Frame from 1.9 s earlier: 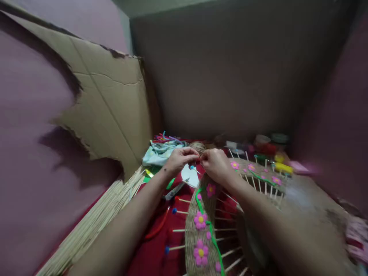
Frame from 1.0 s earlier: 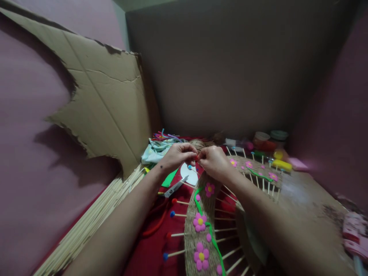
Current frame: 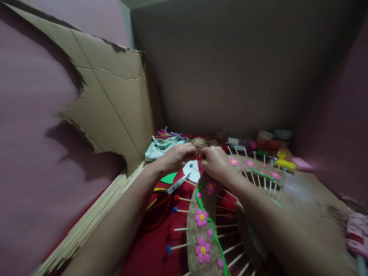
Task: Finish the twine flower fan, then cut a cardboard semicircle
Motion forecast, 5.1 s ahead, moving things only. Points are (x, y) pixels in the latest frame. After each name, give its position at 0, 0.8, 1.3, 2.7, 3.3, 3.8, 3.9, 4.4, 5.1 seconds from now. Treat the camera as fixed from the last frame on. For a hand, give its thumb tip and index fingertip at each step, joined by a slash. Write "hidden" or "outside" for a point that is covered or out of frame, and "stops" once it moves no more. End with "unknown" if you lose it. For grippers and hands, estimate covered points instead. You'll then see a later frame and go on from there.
twine fan with pink flowers: (225, 202) (228, 199) (227, 200) (229, 197) stops
red and yellow handled scissors: (171, 189) (171, 189) (171, 189) (169, 192) (167, 160) (175, 157) (175, 157) (181, 158) (187, 158)
left hand: (195, 159)/(197, 161) (202, 159)/(199, 159) (201, 159)/(200, 159) (155, 208)/(158, 205) (159, 170)/(160, 167) (160, 164)/(166, 159) (161, 164)/(167, 159) (167, 164)/(173, 158) (173, 158)/(173, 161)
right hand: (204, 159)/(199, 161) (206, 155)/(203, 158) (204, 154)/(203, 157) (208, 154)/(204, 155) (209, 155)/(205, 156) stops

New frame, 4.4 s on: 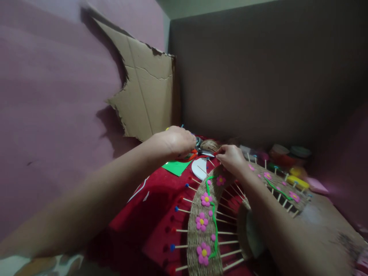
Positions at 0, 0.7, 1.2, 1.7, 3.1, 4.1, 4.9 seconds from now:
twine fan with pink flowers: (233, 198) (233, 198) (233, 199) (233, 199) (232, 195) (239, 188) (231, 198)
red and yellow handled scissors: (196, 151) (201, 153) (197, 151) (187, 165) (176, 160) stops
red pipe cleaner: (214, 154) (215, 154) (215, 154) hidden (218, 155) (204, 143) (212, 145)
left hand: (182, 155)/(187, 152) (187, 152)/(186, 155) (185, 149)/(186, 151) (180, 167)/(177, 167) (220, 153)/(217, 159) (207, 138)/(204, 142) (212, 149)/(210, 147)
right hand: (220, 156)/(215, 156) (221, 157)/(216, 156) (220, 158)/(215, 158) (216, 153)/(215, 158) (222, 158)/(216, 158) (240, 147)/(236, 147) (224, 161)/(221, 162)

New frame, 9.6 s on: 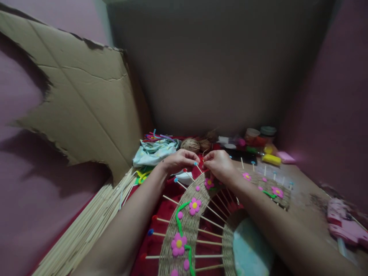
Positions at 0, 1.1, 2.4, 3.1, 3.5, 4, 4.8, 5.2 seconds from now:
twine fan with pink flowers: (222, 202) (222, 205) (222, 204) (226, 202) (226, 202) (228, 203) (230, 204) (231, 203)
red and yellow handled scissors: (144, 176) (144, 176) (144, 176) (168, 177) (166, 177) (161, 165) (226, 200) (226, 186)
left hand: (198, 165)/(199, 164) (199, 165)/(198, 164) (200, 165)/(196, 167) (160, 186)/(157, 184) (153, 185)/(152, 183) (163, 182)/(165, 176) (218, 211)/(225, 207) (215, 194)/(227, 197)
right hand: (206, 166)/(202, 166) (203, 168)/(200, 169) (203, 163)/(202, 169) (212, 161)/(209, 166) stops

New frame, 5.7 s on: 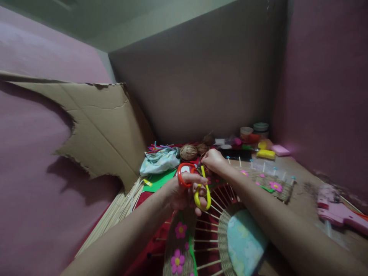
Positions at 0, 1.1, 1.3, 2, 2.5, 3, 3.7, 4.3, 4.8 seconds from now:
twine fan with pink flowers: (220, 197) (220, 198) (220, 198) (220, 197) (220, 194) (221, 196) (223, 196) (225, 186) (224, 192)
red and yellow handled scissors: (197, 174) (192, 178) (183, 179) (163, 179) (151, 178) stops
red pipe cleaner: hidden hidden hidden hidden hidden (183, 159) (192, 164) (185, 154) (176, 146)
left hand: (205, 182)/(207, 188) (207, 180)/(201, 187) (201, 180)/(194, 191) (159, 190)/(159, 183) (189, 164)/(187, 160) (183, 160)/(184, 162) (192, 167)/(193, 166) (187, 159)/(185, 156) (177, 150)/(175, 149)
right hand: (205, 162)/(202, 167) (205, 163)/(203, 167) (206, 162)/(205, 168) (204, 164)/(205, 170) (206, 163)/(206, 169) (212, 155)/(209, 155) (224, 166)/(225, 165) (228, 155)/(229, 158) (229, 157)/(228, 159)

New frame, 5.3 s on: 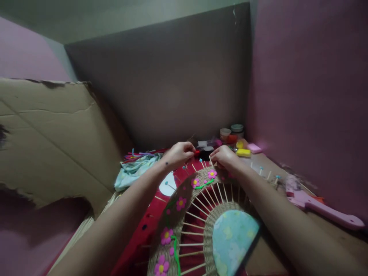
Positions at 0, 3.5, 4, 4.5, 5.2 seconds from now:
red pipe cleaner: (197, 153) (212, 152) (207, 155) (206, 156) (205, 158)

